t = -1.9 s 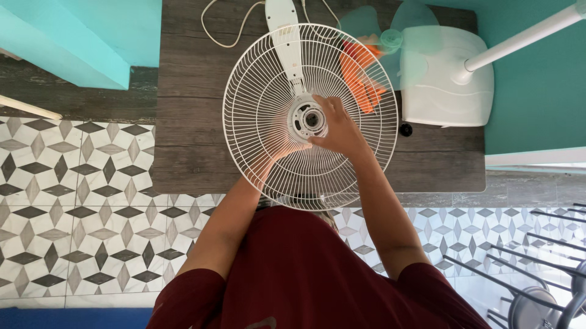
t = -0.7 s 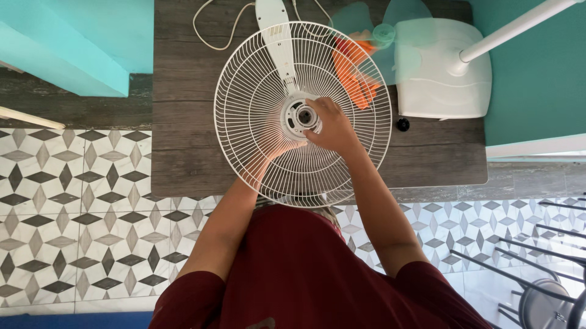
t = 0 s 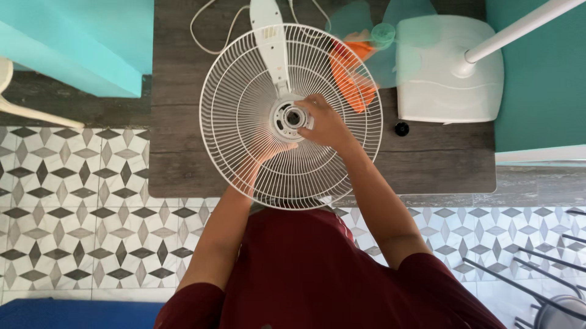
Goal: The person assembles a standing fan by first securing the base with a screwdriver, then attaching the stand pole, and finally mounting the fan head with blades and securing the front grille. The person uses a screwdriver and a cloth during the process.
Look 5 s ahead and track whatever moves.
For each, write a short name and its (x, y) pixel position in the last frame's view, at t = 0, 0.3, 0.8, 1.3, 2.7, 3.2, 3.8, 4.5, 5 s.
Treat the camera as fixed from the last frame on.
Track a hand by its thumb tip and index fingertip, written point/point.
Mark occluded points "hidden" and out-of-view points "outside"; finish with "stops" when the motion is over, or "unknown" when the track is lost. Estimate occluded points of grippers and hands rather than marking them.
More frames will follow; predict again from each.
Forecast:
white fan head with wire rear grille: (290, 114) (291, 116) (294, 118) (292, 117) (288, 120) (279, 118) stops
white plastic grille lock nut: (294, 118) (296, 118) (297, 121) (296, 120) (288, 123) (277, 120) stops
translucent green fan blade: (382, 36) (382, 36) (382, 36) (382, 36) (382, 36) (379, 49) (392, 35) (376, 79) (403, 48)
left hand: (294, 140)/(284, 104) (297, 139)/(286, 106) (298, 139)/(289, 107) (298, 139)/(290, 107) (298, 143)/(289, 112) (295, 144)/(285, 113) (295, 145)/(286, 114) (297, 148)/(288, 118) (297, 148)/(289, 119)
right hand: (300, 132)/(296, 103) (291, 133)/(307, 111) (303, 136)/(299, 105) (294, 139)/(301, 102) (405, 69)/(407, 62) (384, 79)/(385, 76) (392, 82)/(387, 67) (359, 132)/(360, 117) (402, 101)/(393, 82)

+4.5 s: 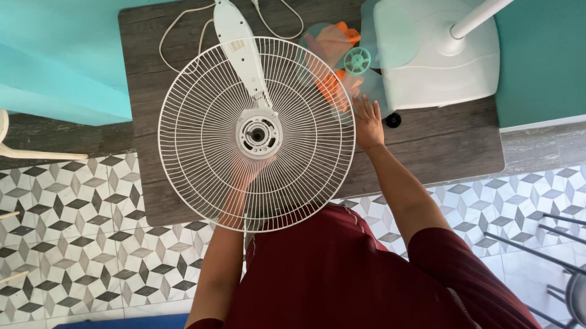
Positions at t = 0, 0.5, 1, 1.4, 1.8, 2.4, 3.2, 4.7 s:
white plastic grille lock nut: (258, 134) (254, 133) (259, 134) (257, 134) (257, 135) (264, 134) (235, 144) (253, 142)
translucent green fan blade: (357, 60) (372, 26) (366, 15) (368, 28) (354, 45) (304, 88) stops
right hand: (349, 120)/(348, 103) (385, 81)/(371, 64) (421, 70)/(432, 47) (413, 83)/(425, 62) (389, 92)/(397, 75) (372, 86)/(390, 69) (255, 161)/(236, 130) (249, 159)/(259, 133)

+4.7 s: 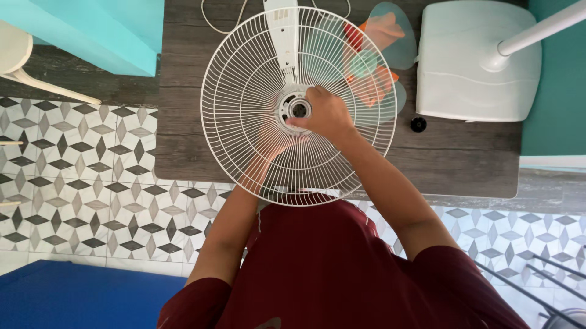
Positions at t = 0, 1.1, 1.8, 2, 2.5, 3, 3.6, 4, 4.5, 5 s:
white plastic grille lock nut: (300, 110) (314, 110) (319, 115) (320, 112) (323, 113) (324, 103) (328, 110) (314, 103) (322, 116) (331, 114)
right hand: (292, 126)/(308, 102) (306, 129)/(318, 100) (316, 133)/(326, 105) (308, 126)/(337, 110) (320, 131)/(329, 99) (308, 115)/(341, 98) (326, 129)/(336, 97) (299, 119)/(336, 111) (330, 136)/(317, 100) (333, 135)/(338, 100)

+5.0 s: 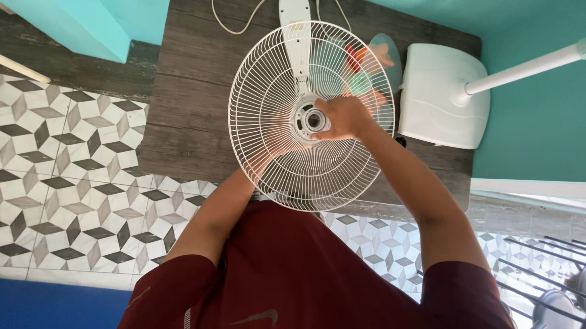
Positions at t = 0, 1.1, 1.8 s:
white plastic grille lock nut: (315, 121) (303, 112) (307, 113)
right hand: (315, 141)/(322, 109) (292, 130)/(311, 100) (299, 131)/(311, 103)

